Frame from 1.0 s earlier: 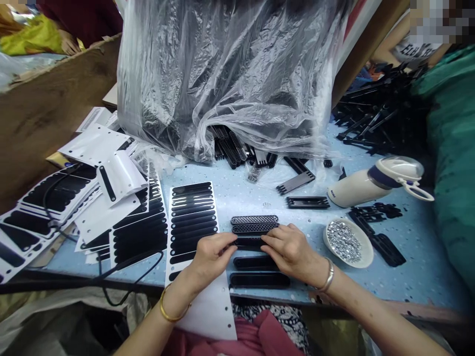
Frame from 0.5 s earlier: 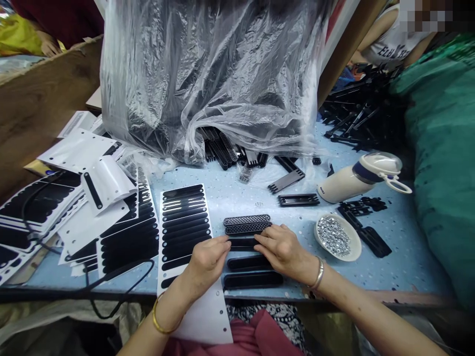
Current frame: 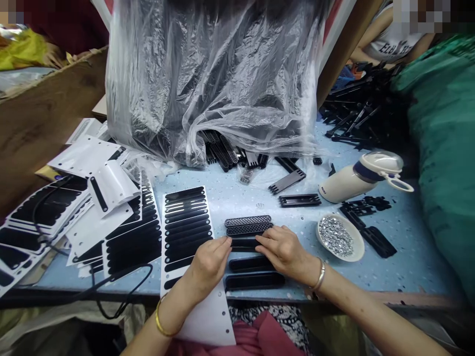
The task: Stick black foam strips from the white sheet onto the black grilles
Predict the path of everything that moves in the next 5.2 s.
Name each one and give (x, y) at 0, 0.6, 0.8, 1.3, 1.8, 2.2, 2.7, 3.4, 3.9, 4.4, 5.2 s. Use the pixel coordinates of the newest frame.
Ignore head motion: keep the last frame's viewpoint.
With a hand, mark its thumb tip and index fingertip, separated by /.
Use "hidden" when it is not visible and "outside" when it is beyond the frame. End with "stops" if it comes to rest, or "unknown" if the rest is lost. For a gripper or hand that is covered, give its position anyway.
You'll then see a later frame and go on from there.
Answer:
black foam strip: (244, 242) (246, 243) (252, 243) (259, 245) (265, 240) (261, 240) (262, 243) (255, 243) (258, 245) stops
left hand: (229, 249)/(237, 242) (229, 249)/(238, 242) (229, 248)/(237, 243) (243, 253)/(252, 247) (256, 246)/(268, 244) (254, 244)/(269, 232) (254, 248)/(266, 230) (249, 246)/(261, 227) (249, 248)/(262, 229) stops
right hand: (258, 245)/(253, 241) (261, 246)/(253, 240) (276, 245)/(269, 237) (282, 247)/(279, 238) (266, 245)/(267, 238) (263, 239)/(271, 247) (274, 230)/(273, 241) (255, 237)/(266, 249) (285, 231)/(281, 235) (270, 240)/(275, 248) (270, 241)/(273, 247)

